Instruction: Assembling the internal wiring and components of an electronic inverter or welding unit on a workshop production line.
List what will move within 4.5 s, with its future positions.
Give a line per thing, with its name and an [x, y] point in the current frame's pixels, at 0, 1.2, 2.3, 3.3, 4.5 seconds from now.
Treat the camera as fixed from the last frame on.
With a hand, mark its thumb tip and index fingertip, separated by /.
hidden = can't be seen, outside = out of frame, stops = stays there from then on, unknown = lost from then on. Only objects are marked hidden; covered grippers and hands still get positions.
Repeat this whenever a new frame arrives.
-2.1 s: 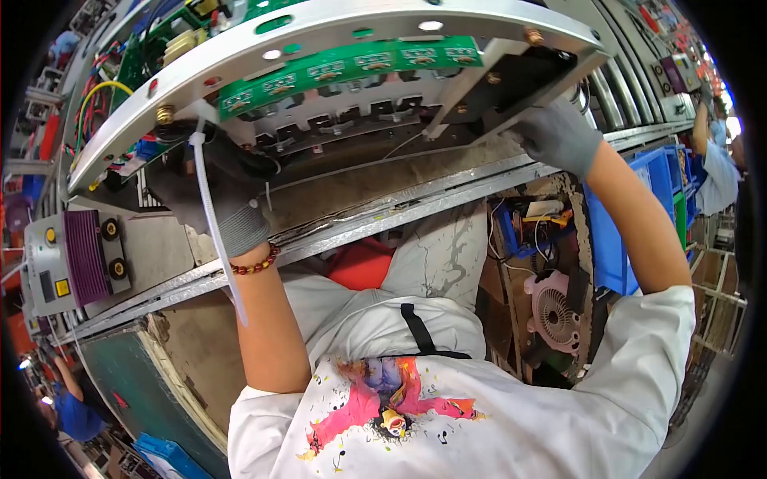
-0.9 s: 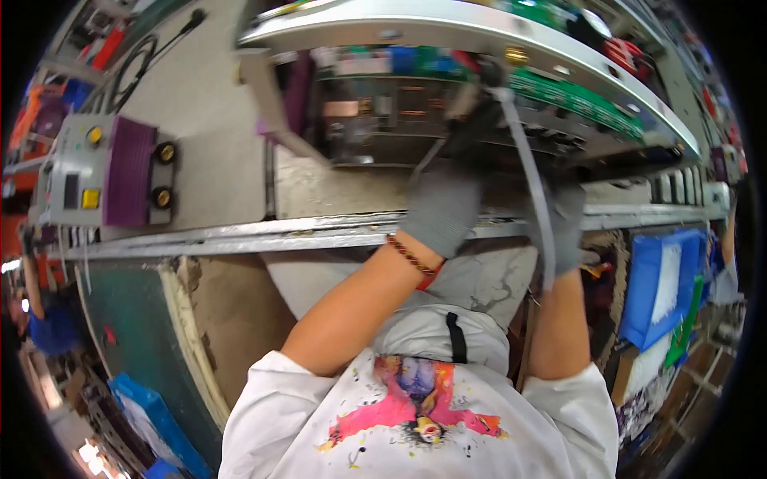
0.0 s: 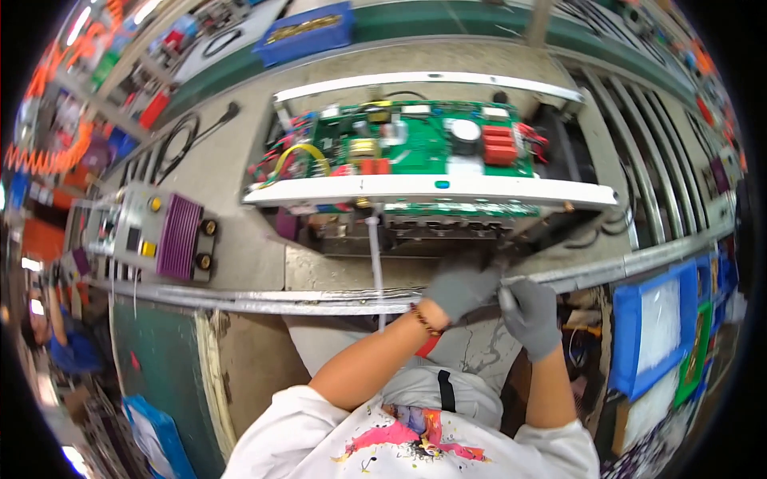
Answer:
red and black twisted wire: hidden hidden hidden outside [585, 446]
left hand: [504, 252]/[490, 263] [475, 351]/[471, 338] [487, 357]/[484, 343] [471, 350]/[471, 342] [488, 419]/[516, 358]
right hand: [498, 289]/[502, 285] [655, 439]/[654, 444] outside outside outside/[583, 476]

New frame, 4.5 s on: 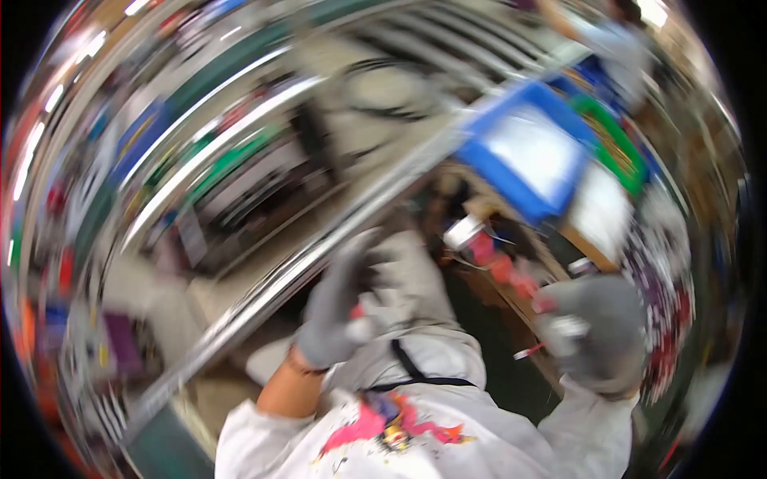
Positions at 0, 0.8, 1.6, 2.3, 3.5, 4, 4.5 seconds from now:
red and black twisted wire: [506, 271] [279, 280] [271, 282] [257, 265] [254, 264] [263, 265] [237, 292]
red and blue twisted wire: [568, 326] [288, 298] [291, 302] [277, 224] [269, 234] [270, 225] hidden
left hand: [375, 314]/[371, 254] [301, 347]/[290, 310] [270, 298]/[286, 296] [256, 292]/[249, 288] [253, 294]/[248, 286] [254, 294]/[250, 292] [233, 363]/[228, 345]
right hand: [544, 323]/[540, 298] [284, 317]/[270, 302] [283, 300]/[264, 287] [267, 227]/[263, 212] [260, 226]/[254, 216] [269, 222]/[261, 217] [253, 315]/[245, 276]

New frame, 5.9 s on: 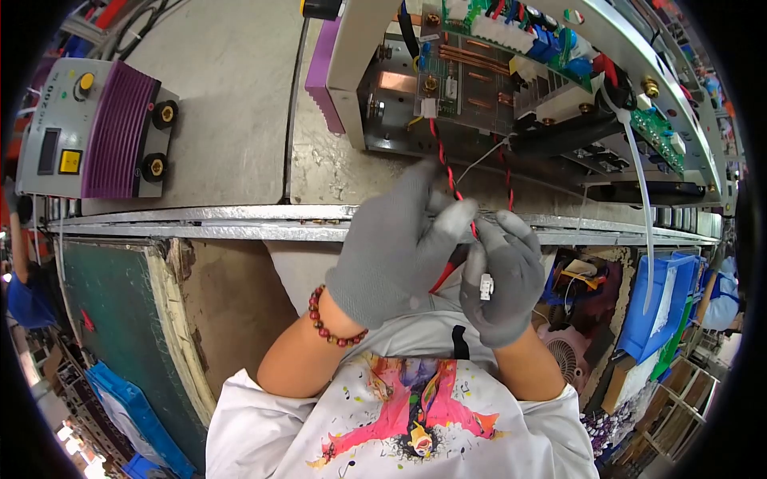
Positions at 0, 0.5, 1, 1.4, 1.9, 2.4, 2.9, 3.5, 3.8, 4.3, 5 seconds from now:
red and black twisted wire: [455, 192] [463, 214] hidden hidden hidden hidden hidden hidden hidden hidden hidden
red and blue twisted wire: [485, 287] [481, 278] [439, 211] [428, 167] [420, 183] [417, 226] [503, 282] [445, 242] [469, 95] [503, 120] [541, 152]
left hand: [470, 197]/[445, 195] [450, 161]/[441, 177] [200, 66]/[210, 39] [437, 3]/[436, 13] [412, 8]/[412, 16] outside [191, 228]/[269, 91] [404, 196]/[405, 178] [435, 152]/[435, 121] [464, 164]/[466, 146] [485, 194]/[481, 144]
right hand: [468, 247]/[476, 221] [470, 242]/[467, 213] [446, 218]/[434, 154] [432, 186]/[433, 155] [422, 190]/[428, 165] [432, 214]/[429, 169] [474, 294]/[482, 253] [434, 240]/[447, 212] [464, 110]/[477, 84] [514, 104]/[521, 86] [532, 160]/[529, 132]

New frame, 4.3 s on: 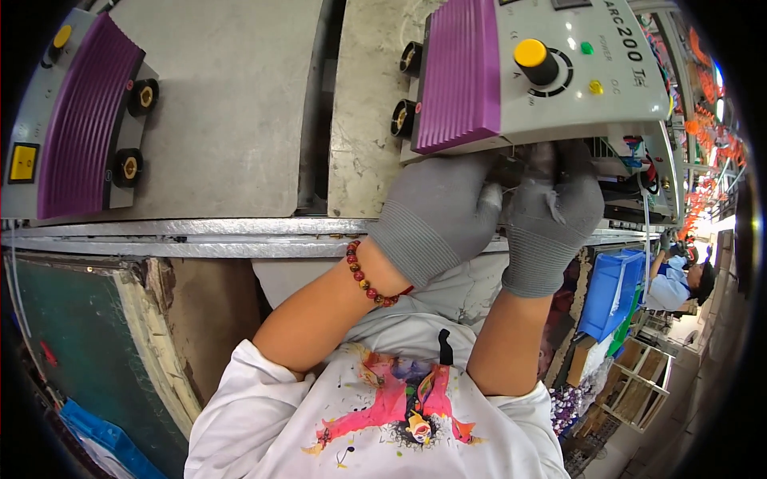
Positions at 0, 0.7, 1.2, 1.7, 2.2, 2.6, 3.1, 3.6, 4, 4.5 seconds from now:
open welding machine chassis: [575, 102] [575, 102] [575, 102] [575, 102] [575, 102] [575, 102] [575, 102] [575, 102] [575, 102] [520, 37]
red and blue twisted wire: [540, 161] [556, 185] [538, 197] [543, 154] [540, 156] [546, 177] [510, 204] [520, 179] [528, 158] hidden
left hand: [488, 188]/[486, 169] [503, 214]/[501, 170] [472, 246]/[482, 208] [490, 178]/[513, 125] [487, 193]/[512, 138] [485, 265]/[467, 205] [449, 297]/[465, 267] [428, 169]/[440, 85] outside outside
right hand: [542, 144]/[547, 128] [551, 193]/[548, 168] [527, 243]/[530, 207] [511, 179]/[527, 140] [515, 173]/[524, 147] [536, 209]/[504, 190] [476, 269]/[487, 251] [478, 142]/[486, 127] [600, 261]/[616, 245] [620, 90]/[617, 79]

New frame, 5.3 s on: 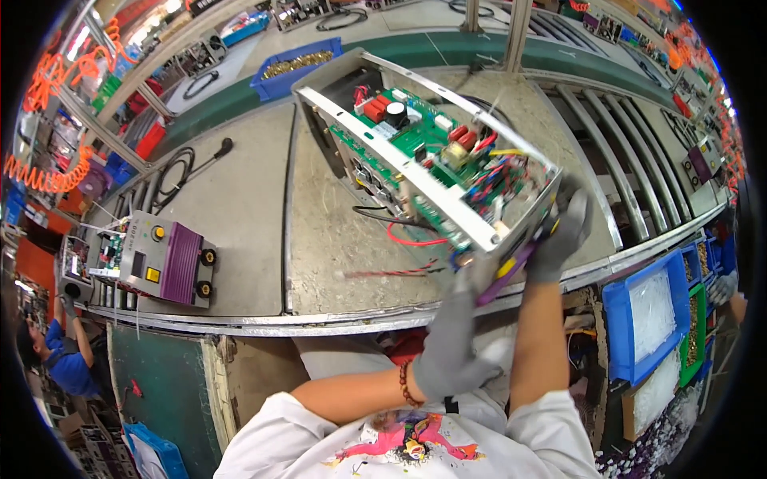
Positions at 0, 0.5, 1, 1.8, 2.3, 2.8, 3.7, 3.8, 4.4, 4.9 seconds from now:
red and black twisted wire: [393, 273] [393, 273] [393, 273] [497, 273] [502, 292] [526, 218] hidden hidden [497, 233] [497, 233]
left hand: [475, 337]/[452, 273] [275, 134]/[308, 126] [420, 320]/[396, 292] [467, 326]/[459, 310] [486, 300]/[486, 290] [427, 196]/[511, 170] [424, 211]/[490, 184] [425, 212]/[489, 184] [474, 202]/[512, 160] [430, 201]/[448, 123]
right hand: [579, 198]/[567, 179] [547, 258]/[545, 213] [571, 266]/[569, 239] [474, 329]/[489, 306] [497, 303]/[495, 287] [503, 210]/[507, 202] [499, 199]/[509, 196] [493, 196]/[504, 192] [469, 266]/[488, 248] [472, 278]/[479, 258]

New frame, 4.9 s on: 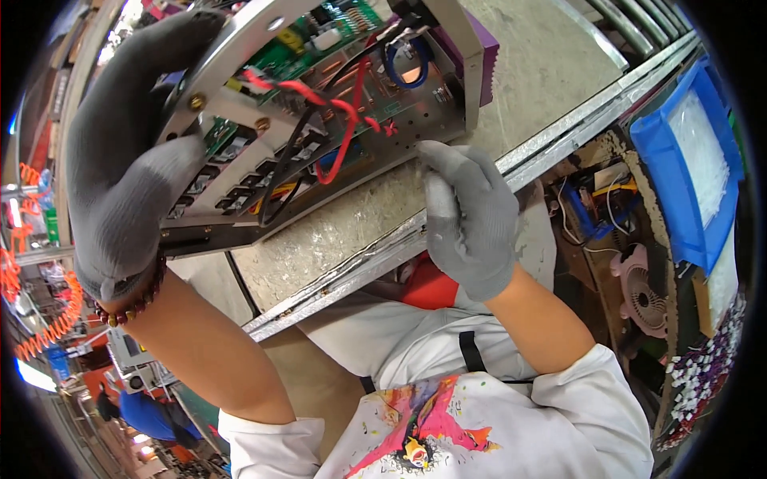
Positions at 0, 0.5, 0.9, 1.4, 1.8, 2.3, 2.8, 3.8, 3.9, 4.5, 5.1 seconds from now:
red and blue twisted wire: hidden hidden hidden hidden [407, 149] [374, 227] [404, 174] [424, 73] [451, 48] [352, 35] hidden
left hand: [180, 164]/[192, 36] [179, 153]/[215, 23] [195, 153]/[241, 24] [200, 135]/[245, 20] [206, 136]/[241, 33] [321, 76]/[262, 21] [303, 124]/[266, 14] [284, 116]/[266, 13] [281, 121]/[266, 13] [239, 102]/outside [211, 110]/outside
right hand: [406, 192]/[401, 158] [359, 153]/[350, 126] [337, 101]/[340, 96] [344, 102]/[329, 86] [417, 153]/[409, 126] [383, 203]/[362, 171] [395, 163]/[412, 138] [400, 86]/[418, 51] [391, 82]/[415, 45] [377, 57]/[371, 21] [333, 37]/[333, 16]

